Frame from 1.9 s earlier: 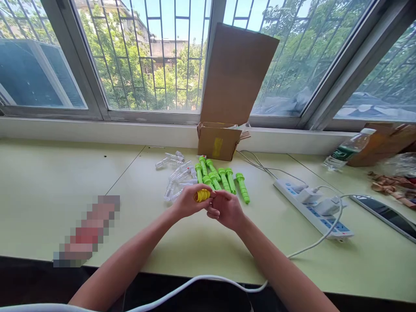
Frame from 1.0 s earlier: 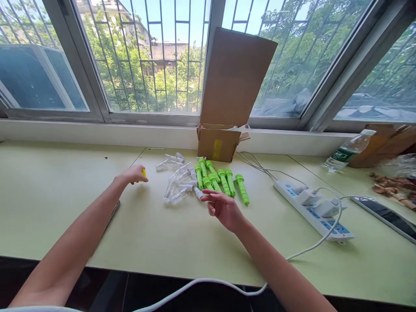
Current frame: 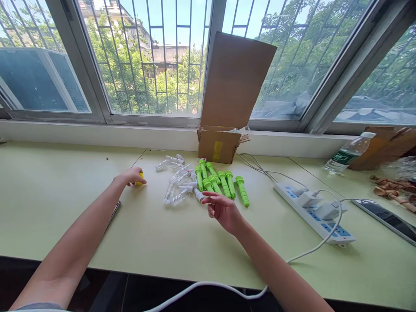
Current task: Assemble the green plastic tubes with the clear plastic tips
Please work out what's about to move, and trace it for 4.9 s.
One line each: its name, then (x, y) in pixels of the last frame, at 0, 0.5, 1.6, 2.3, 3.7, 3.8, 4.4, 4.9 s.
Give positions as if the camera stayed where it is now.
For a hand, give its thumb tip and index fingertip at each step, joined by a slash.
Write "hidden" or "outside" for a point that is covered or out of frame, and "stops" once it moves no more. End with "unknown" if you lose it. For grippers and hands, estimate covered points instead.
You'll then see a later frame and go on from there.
left hand: (147, 184)/(143, 177) (149, 176)/(144, 169) (193, 187)/(187, 196) (192, 186)/(185, 196) stops
right hand: (212, 200)/(204, 193) (212, 200)/(204, 194) (205, 208)/(199, 203) (208, 207)/(200, 203) (210, 203)/(203, 200) stops

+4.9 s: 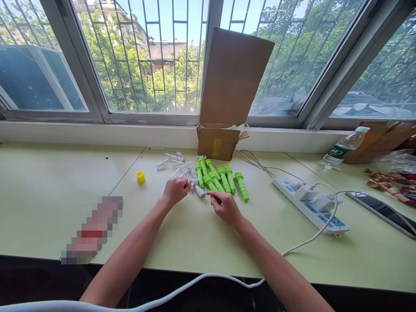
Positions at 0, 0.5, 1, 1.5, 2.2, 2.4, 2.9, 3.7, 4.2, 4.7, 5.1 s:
left hand: (190, 182)/(185, 191) (190, 183)/(185, 190) (184, 177)/(182, 180) (154, 173)/(150, 167) (143, 178)/(144, 172) (144, 174)/(145, 169) (181, 174)/(184, 169) (201, 188)/(202, 181) (195, 184)/(198, 181) (197, 185)/(199, 178) (196, 184)/(195, 183)
right hand: (212, 199)/(205, 196) (212, 199)/(205, 196) (221, 191)/(217, 187) (218, 193)/(217, 189) (218, 193)/(217, 191) (218, 193)/(217, 191) (214, 196)/(216, 190) stops

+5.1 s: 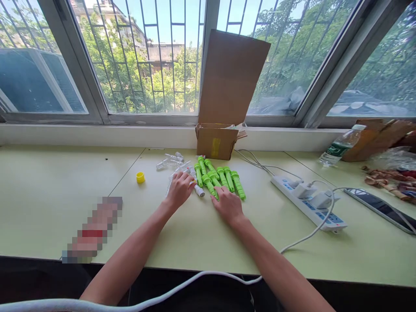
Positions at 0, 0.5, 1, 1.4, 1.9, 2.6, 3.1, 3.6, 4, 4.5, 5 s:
yellow plastic cap: (194, 182) (192, 182) (191, 177) (190, 177) (189, 178) (188, 179) (191, 177) (191, 177) (186, 175) (189, 177) (192, 177)
left hand: (195, 183)/(194, 183) (195, 183)/(192, 185) (192, 180)/(194, 172) (192, 179)/(193, 169) (193, 179)/(193, 172) (194, 180)/(190, 183) (195, 180)/(189, 183) (194, 180)/(193, 180) (189, 177)/(188, 177) (192, 176)/(191, 177) (196, 181)/(195, 177)

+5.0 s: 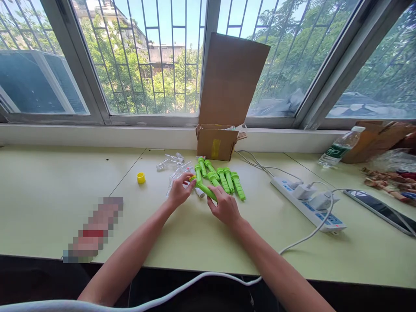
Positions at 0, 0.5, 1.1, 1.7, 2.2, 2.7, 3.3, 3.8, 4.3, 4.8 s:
yellow plastic cap: (192, 178) (198, 181) (200, 184) (202, 186) (202, 186) (203, 187) (203, 186) (203, 186) (205, 185) (206, 183)
left hand: (196, 181)/(195, 177) (201, 185)/(201, 180) (204, 190)/(205, 183) (207, 192)/(207, 184) (207, 192)/(203, 187) (208, 192)/(202, 190) (208, 190)/(201, 189) (207, 191)/(200, 189) (206, 192)/(204, 191) (206, 190)/(204, 187)
right hand: (211, 198)/(207, 188) (211, 198)/(208, 189) (210, 198)/(208, 185) (209, 198)/(207, 182) (209, 198)/(205, 183) (210, 199)/(205, 183) (211, 197)/(205, 183) (210, 197)/(206, 181) (211, 197)/(207, 182) (211, 194)/(210, 179)

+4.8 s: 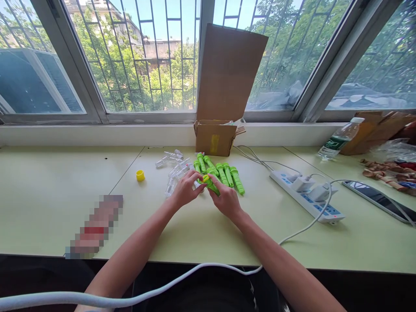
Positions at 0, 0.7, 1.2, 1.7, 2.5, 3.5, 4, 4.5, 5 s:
green plastic tube: (213, 187) (213, 188) (213, 188) (214, 191) (215, 196) (215, 197) (211, 190) (214, 196) (215, 196)
right hand: (210, 189)/(209, 174) (208, 189)/(209, 174) (208, 190)/(209, 175) (208, 190)/(209, 175) (208, 189)/(208, 175) (209, 185)/(206, 180) (204, 191)/(206, 185) (208, 189)/(207, 189) (209, 188)/(206, 190)

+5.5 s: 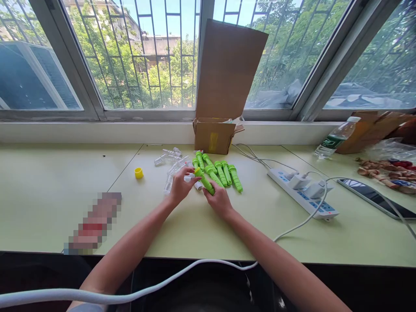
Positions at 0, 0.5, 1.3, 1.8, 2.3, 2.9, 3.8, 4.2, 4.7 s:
right hand: (203, 189)/(203, 187) (203, 188)/(203, 190) (201, 188)/(204, 191) (203, 189)/(205, 192) (204, 190)/(205, 192) (203, 189)/(206, 193) stops

